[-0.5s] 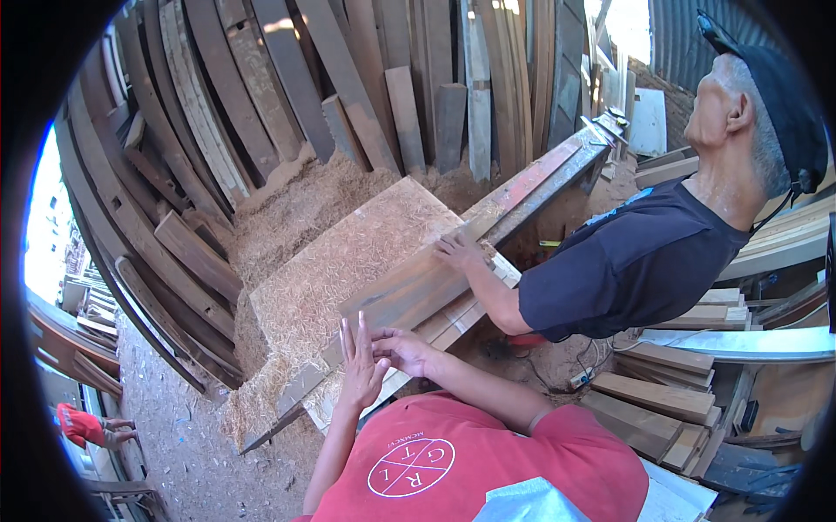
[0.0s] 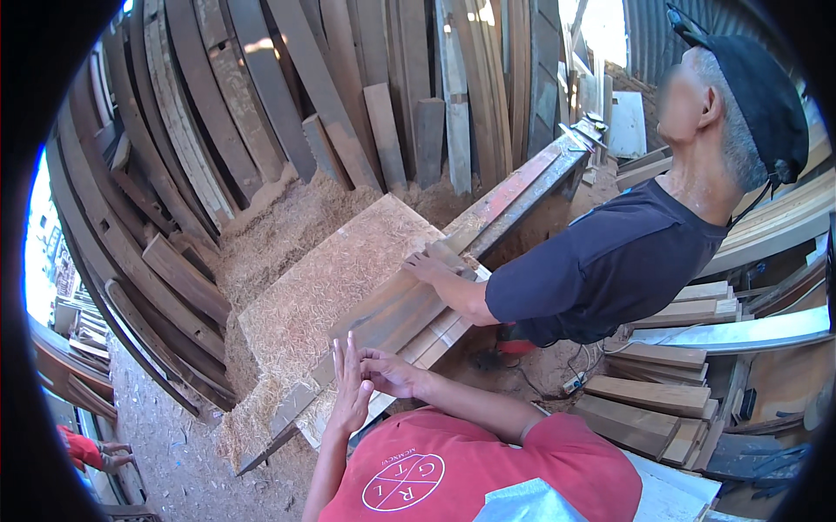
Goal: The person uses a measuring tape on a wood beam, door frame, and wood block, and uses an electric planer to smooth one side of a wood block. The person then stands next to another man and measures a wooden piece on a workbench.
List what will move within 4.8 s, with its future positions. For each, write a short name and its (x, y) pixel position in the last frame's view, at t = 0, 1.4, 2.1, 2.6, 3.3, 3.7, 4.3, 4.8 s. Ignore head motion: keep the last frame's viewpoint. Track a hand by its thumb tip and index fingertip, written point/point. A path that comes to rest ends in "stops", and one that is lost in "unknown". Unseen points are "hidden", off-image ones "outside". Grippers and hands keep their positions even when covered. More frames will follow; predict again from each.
right hand: (359, 367)/(353, 361) (357, 368)/(356, 362) (360, 371)/(358, 365) (380, 362)/(382, 328) (447, 371)/(450, 346) (453, 381)/(459, 363) (452, 382)/(458, 362) (450, 381)/(456, 356)

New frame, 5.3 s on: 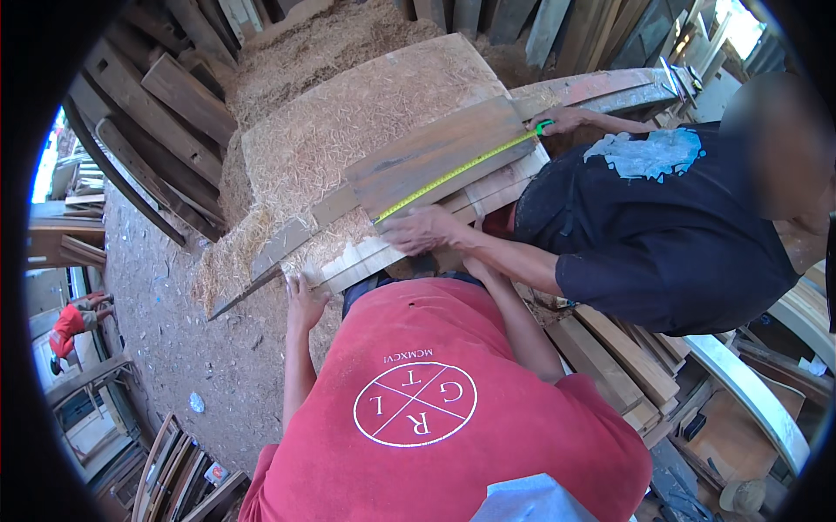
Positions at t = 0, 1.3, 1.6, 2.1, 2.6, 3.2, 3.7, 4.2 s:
right hand: (455, 254)/(465, 240) (423, 217)/(417, 217) (422, 221)/(418, 221) (424, 219)/(417, 219) (443, 243)/(443, 234) (458, 257)/(478, 237) (392, 215)/(386, 213) (469, 284)/(480, 269)

